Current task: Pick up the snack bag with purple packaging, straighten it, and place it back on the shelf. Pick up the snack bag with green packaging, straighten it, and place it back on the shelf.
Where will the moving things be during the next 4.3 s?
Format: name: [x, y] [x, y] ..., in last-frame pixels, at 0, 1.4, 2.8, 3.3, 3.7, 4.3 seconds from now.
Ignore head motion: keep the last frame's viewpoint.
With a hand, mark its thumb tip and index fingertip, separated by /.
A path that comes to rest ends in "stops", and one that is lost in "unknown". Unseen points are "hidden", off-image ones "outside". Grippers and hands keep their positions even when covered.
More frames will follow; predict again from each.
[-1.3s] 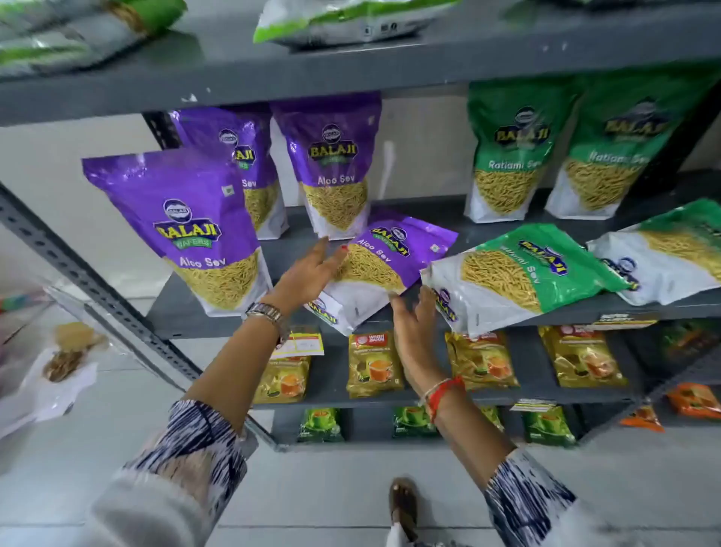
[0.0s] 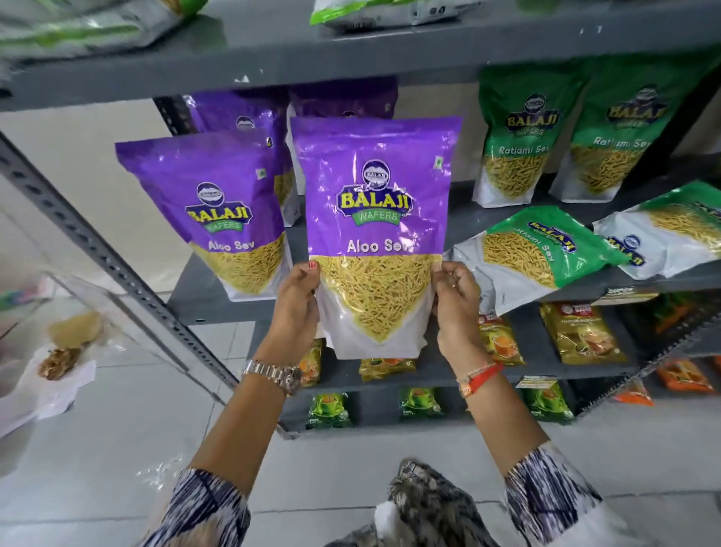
purple Balaji Aloo Sev bag: [376, 235] [355, 209] [338, 225] stops
green Balaji Ratlami Sev bag: [532, 257] [532, 257] [527, 253] [529, 247] [559, 248] [561, 198]
left hand: [318, 269]/[323, 273] [313, 232]/[313, 218] [492, 230]/[483, 244] [463, 249]/[475, 255] [479, 253]/[496, 251] [495, 221]/[509, 218]
right hand: [436, 268]/[434, 268] [402, 218]/[398, 217] [549, 286]/[547, 284] [569, 265]/[558, 267] [610, 252]/[604, 250] [614, 201]/[603, 202]

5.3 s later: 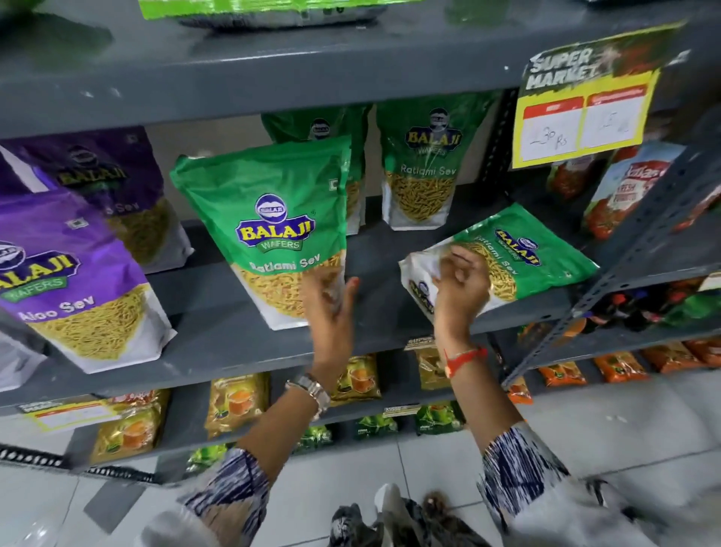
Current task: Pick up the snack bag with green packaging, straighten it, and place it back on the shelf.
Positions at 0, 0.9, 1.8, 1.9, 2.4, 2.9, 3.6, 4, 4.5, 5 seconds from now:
green Balaji Ratlami Sev bag: [282, 242] [282, 242] [282, 242] [282, 242] [282, 242] [282, 242] [282, 242] [289, 248] [328, 246] [334, 239]
green Balaji Ratlami Sev bag: [501, 265] [463, 278] [452, 238] [453, 229] [458, 231] [462, 229] [473, 223] stops
left hand: [351, 276]/[340, 269] [445, 258]/[445, 265] [396, 267]/[409, 258] [399, 257]/[409, 249] [419, 258]/[421, 239] [433, 252]/[437, 241] [225, 289]/[214, 285] [257, 276]/[263, 265] [289, 272]/[296, 261] [298, 268]/[301, 255]
right hand: [442, 258]/[448, 250] [515, 295]/[515, 302] [514, 255]/[509, 249] [516, 243]/[511, 236] [517, 239]/[496, 231] [510, 239]/[488, 234] [345, 272]/[353, 255] [335, 272]/[332, 263] [373, 269]/[371, 259] [379, 261]/[380, 253]

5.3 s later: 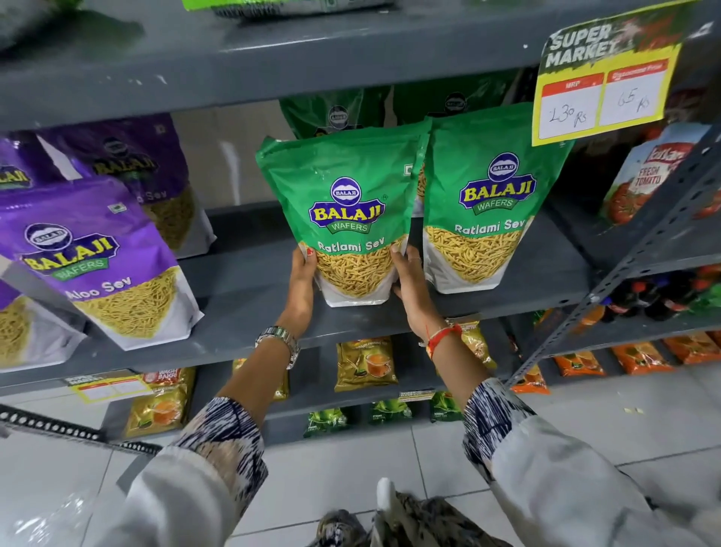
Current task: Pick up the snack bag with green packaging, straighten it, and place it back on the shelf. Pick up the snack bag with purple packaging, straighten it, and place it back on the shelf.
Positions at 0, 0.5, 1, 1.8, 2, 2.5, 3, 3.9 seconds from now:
purple Balaji Aloo Sev bag: [90, 271] [90, 271] [101, 269] [72, 271] [90, 269] [77, 270] stops
purple Balaji Aloo Sev bag: [20, 321] [20, 321] [20, 321] [20, 321] [20, 321] [20, 321] [20, 321] outside
left hand: [315, 252]/[317, 242] [189, 325]/[192, 314] [87, 302]/[84, 287] [77, 302]/[72, 287] [74, 304]/[74, 289] [54, 314]/[52, 300] [100, 325]/[65, 293] outside
right hand: [389, 247]/[396, 239] [301, 314]/[308, 301] [160, 289]/[188, 270] [84, 296]/[154, 275] [146, 289]/[164, 278] [150, 292]/[192, 270] [186, 334]/[229, 284] outside/[49, 306]

